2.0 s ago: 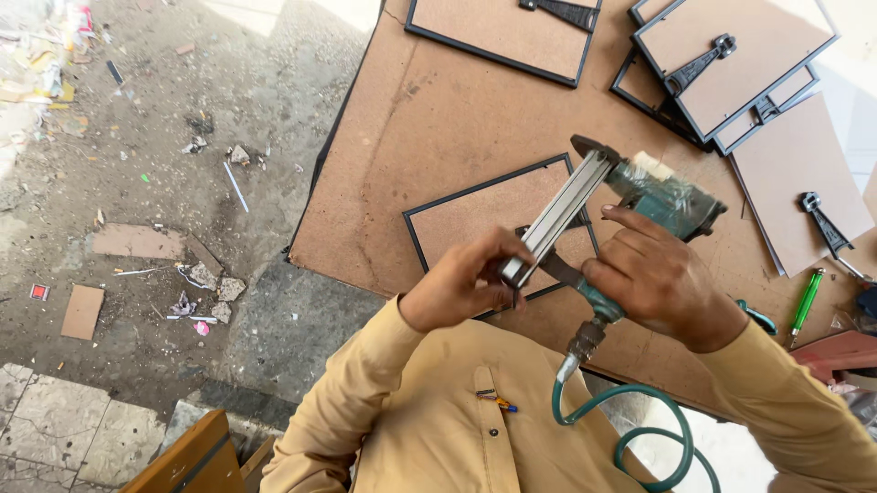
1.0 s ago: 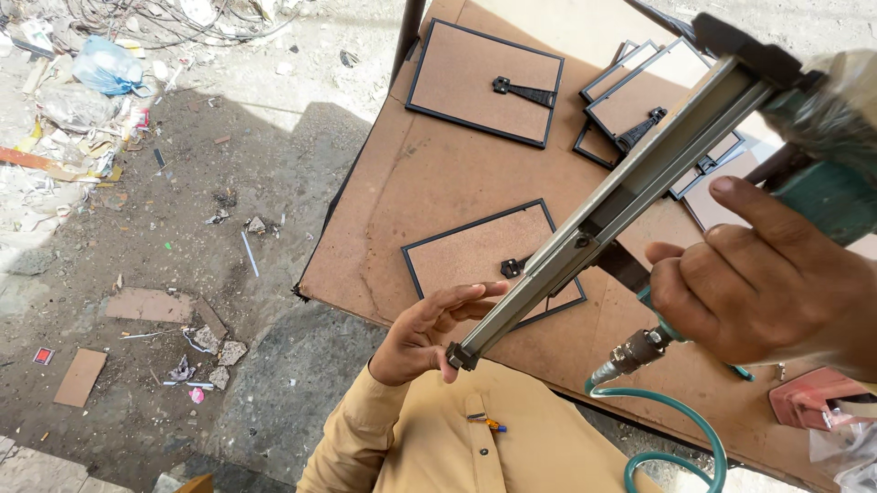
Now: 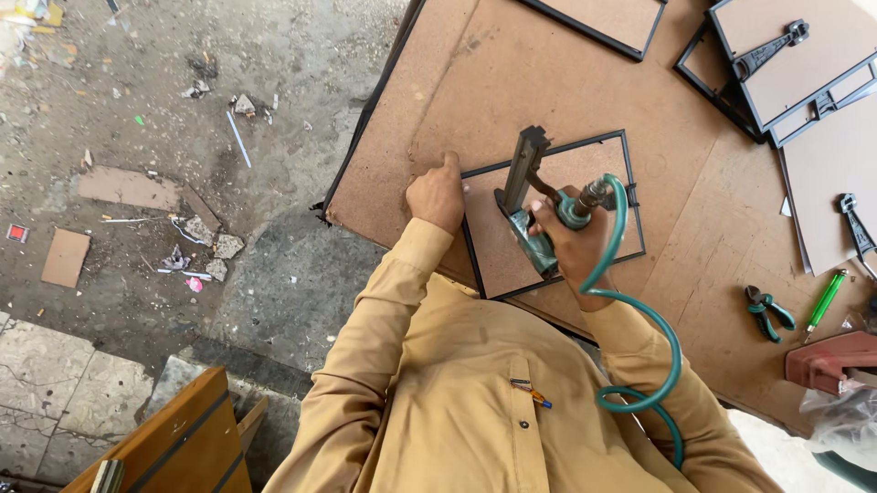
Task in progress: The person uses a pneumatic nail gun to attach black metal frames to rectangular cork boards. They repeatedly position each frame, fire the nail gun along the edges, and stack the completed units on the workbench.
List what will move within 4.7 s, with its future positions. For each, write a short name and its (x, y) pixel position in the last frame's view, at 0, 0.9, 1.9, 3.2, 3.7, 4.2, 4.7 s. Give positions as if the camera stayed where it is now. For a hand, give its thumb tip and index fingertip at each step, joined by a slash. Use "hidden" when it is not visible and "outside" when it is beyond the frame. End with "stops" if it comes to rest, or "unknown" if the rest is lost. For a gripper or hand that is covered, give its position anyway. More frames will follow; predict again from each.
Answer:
teal pneumatic nail gun: (537, 212) (564, 222) (860, 208) (866, 260) (743, 237) (519, 208) (449, 209)
black picture frame with board backing: (551, 215) (538, 220) (675, 248) (675, 248) (675, 248) (547, 189) (546, 188)
left hand: (458, 183)/(449, 155) (467, 193)/(478, 177) (624, 319)/(646, 267) (640, 303)/(661, 248) (571, 286)/(585, 240) (474, 218)/(447, 222) (470, 213)/(450, 217)
right hand: (536, 205)/(541, 210) (567, 209)/(573, 213) (835, 314)/(860, 317) outside (745, 304)/(761, 298) (525, 221)/(533, 217) (467, 225)/(472, 213)

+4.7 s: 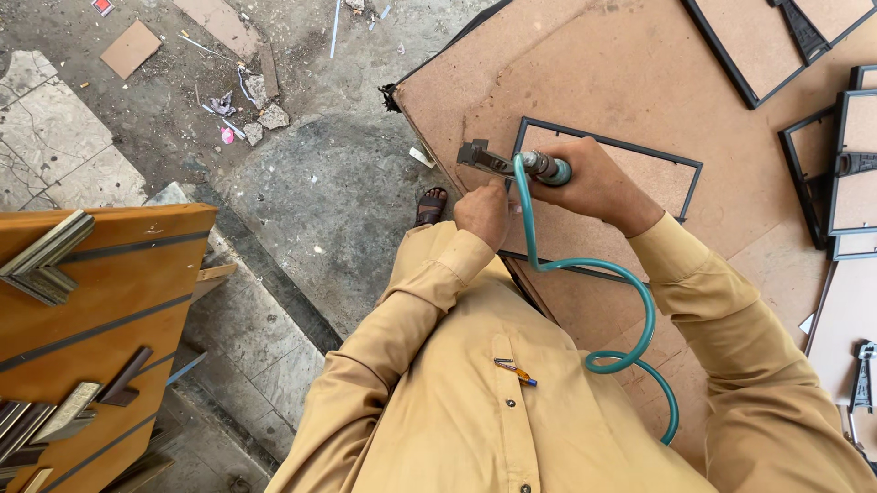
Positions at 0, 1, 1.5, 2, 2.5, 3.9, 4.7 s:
teal pneumatic nail gun: (514, 167) (622, 326) (616, 304) outside outside outside (797, 292)
black picture frame with board backing: (603, 205) (603, 215) (579, 222) (585, 174) (635, 240) stops
left hand: (517, 202)/(497, 198) (558, 176)/(551, 154) (588, 178)/(584, 136) (523, 135)/(525, 118) (544, 264)/(546, 202) (614, 491)/(788, 357) (608, 219)/(638, 222)
right hand: (523, 189)/(533, 182) (621, 320)/(629, 325) (615, 303)/(611, 308) (807, 388)/(828, 398) outside outside (768, 317)/(788, 322)

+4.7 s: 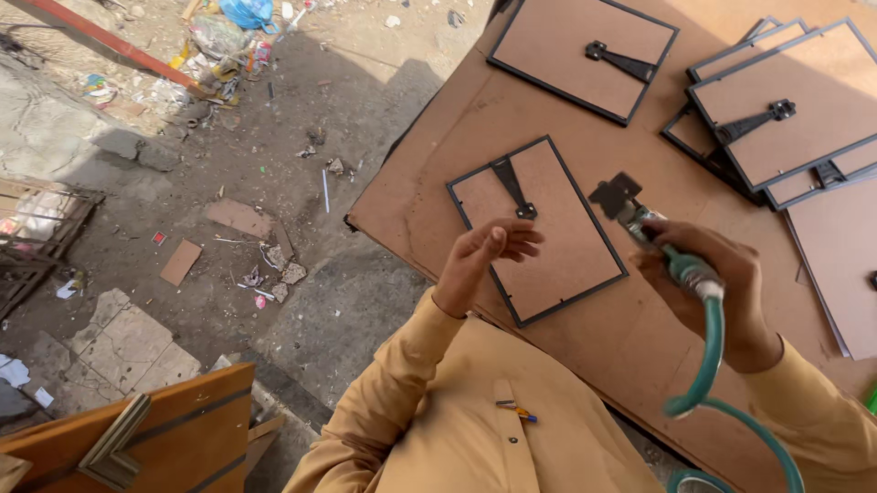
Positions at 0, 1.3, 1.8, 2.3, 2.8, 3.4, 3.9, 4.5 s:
teal pneumatic nail gun: (651, 236) (636, 284) (669, 259) (632, 204) (633, 199) (626, 195) (667, 222) (661, 214)
black picture frame with board backing: (537, 230) (536, 205) (548, 244) (546, 258) (547, 256) (524, 247) stops
left hand: (492, 235)/(526, 230) (481, 165)/(478, 154) (478, 242)/(461, 240) (569, 207)/(572, 194) (575, 209)/(574, 195) (527, 238)/(552, 203) (467, 311)/(490, 296) (469, 309)/(525, 220)
right hand: (642, 263)/(659, 261) (643, 267)/(646, 269) (670, 250)/(677, 256) (638, 187)/(639, 192) (645, 184)/(645, 187) (595, 240)/(594, 226) (583, 260)/(604, 272) (599, 268)/(607, 269)

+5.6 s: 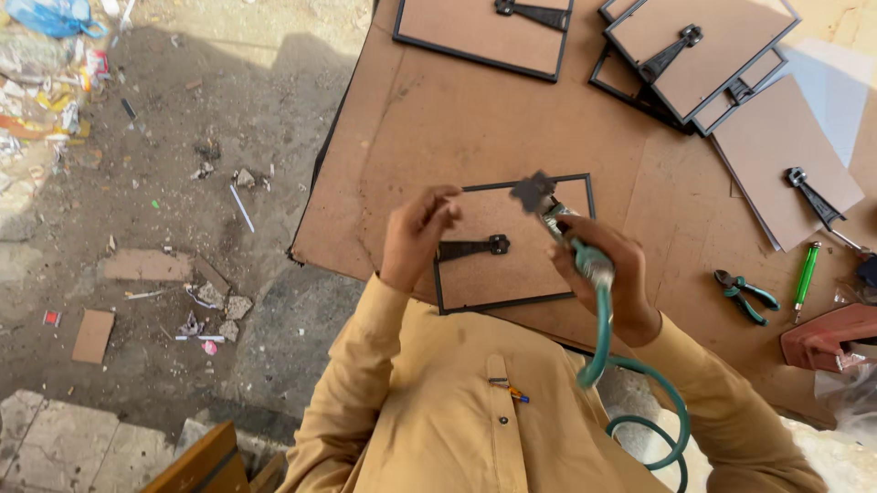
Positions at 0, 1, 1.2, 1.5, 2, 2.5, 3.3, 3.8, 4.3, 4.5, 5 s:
teal pneumatic nail gun: (559, 226) (510, 201) (533, 217) (550, 221) (628, 170) (640, 196) (655, 197) (599, 186) (464, 194) (435, 194) (444, 179)
black picture frame with board backing: (514, 246) (499, 232) (508, 228) (511, 224) (505, 211) stops
left hand: (450, 211)/(456, 190) (454, 196)/(448, 177) (459, 208)/(469, 188) (463, 202)/(465, 188) (472, 307)/(484, 223) (525, 333)/(525, 244) (528, 335)/(539, 268) (468, 260)/(470, 225) (433, 230)/(423, 232) (424, 231)/(425, 228) (426, 228)/(422, 225)
right hand: (553, 245)/(565, 247) (512, 180)/(520, 185) (538, 203)/(544, 208) (554, 218)/(564, 225) (597, 244)/(603, 242) (620, 277)/(620, 266) (610, 269)/(612, 265) (582, 247)/(591, 238) (470, 198)/(477, 197) (447, 206)/(458, 202) (448, 186)/(458, 181)

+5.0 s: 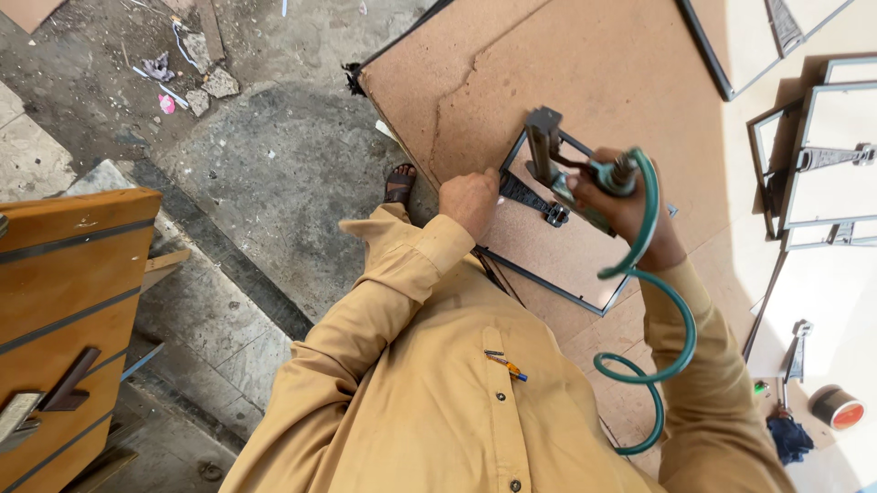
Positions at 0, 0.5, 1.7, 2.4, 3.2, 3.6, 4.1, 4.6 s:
teal pneumatic nail gun: (569, 171) (679, 263) outside (602, 313) outside (837, 413) (585, 250) (529, 175)
black picture frame with board backing: (569, 222) (573, 271) (573, 271) (573, 271) (573, 271) (573, 271) (573, 271) (559, 225)
left hand: (486, 192)/(484, 186) (555, 313)/(587, 254) (552, 492)/(648, 345) (552, 361)/(581, 276) (545, 452)/(630, 341) (548, 473)/(636, 326) (511, 251)/(498, 225) (466, 211)/(467, 204)
right hand: (569, 181)/(580, 182) (631, 313)/(646, 309) (720, 417)/(741, 435) (591, 344)/(614, 343) (789, 427)/(820, 457) (701, 439)/(723, 451) (581, 276)/(589, 264) (533, 191)/(550, 195)

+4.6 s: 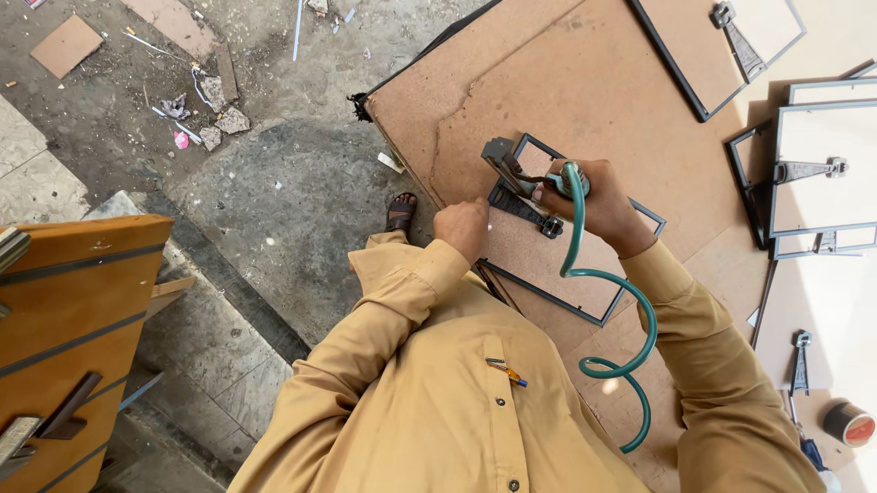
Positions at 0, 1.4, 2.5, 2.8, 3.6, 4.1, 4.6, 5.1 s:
teal pneumatic nail gun: (532, 181) (653, 321) (660, 330) (674, 335) (672, 347) (750, 398) (711, 351) (779, 223)
black picture frame with board backing: (565, 233) (587, 227) (573, 240) (579, 235) (622, 256) (856, 177) (869, 137) outside
left hand: (474, 221)/(475, 214) (521, 202)/(505, 183) (488, 205)/(473, 191) (487, 221)/(467, 191) (515, 225)/(520, 201) (727, 143)/(737, 117) (790, 109)/(786, 91) outside
right hand: (536, 195)/(553, 200) (649, 319)/(654, 327) (655, 328)/(658, 336) (671, 332)/(664, 335) (675, 352)/(671, 357) (749, 407)/(746, 414) (715, 356)/(707, 362) (776, 230)/(781, 240)

